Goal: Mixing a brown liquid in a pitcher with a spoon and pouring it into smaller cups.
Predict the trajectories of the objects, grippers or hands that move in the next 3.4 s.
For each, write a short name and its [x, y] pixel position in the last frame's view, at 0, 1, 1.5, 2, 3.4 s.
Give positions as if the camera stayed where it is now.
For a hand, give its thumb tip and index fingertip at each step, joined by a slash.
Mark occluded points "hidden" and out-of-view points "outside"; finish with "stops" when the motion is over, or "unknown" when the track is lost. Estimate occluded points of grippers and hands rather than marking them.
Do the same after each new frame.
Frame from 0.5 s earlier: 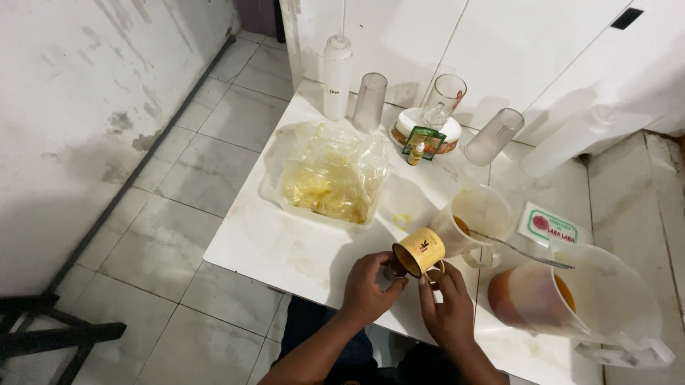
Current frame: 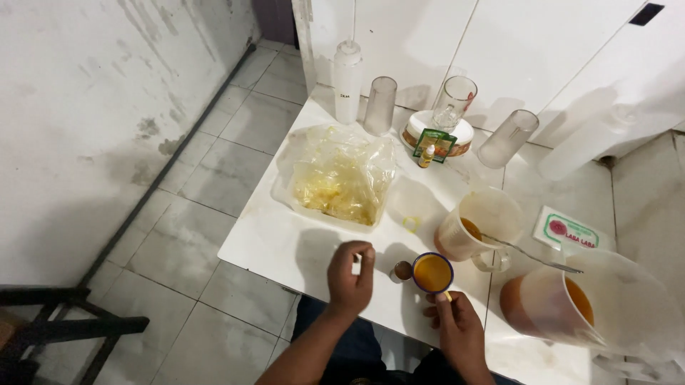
small clear plastic bag with yellow stains: hidden [378, 155] [347, 221] [344, 290] [346, 292]
left hand: [369, 252]/[371, 248] [353, 140]/[356, 134] [330, 229]/[339, 222] [334, 292]/[336, 299] [337, 290]/[322, 281]
right hand: [441, 294]/[432, 302] [439, 331]/[450, 330] [363, 244]/[383, 204] [343, 309]/[353, 314] [357, 276]/[362, 279]

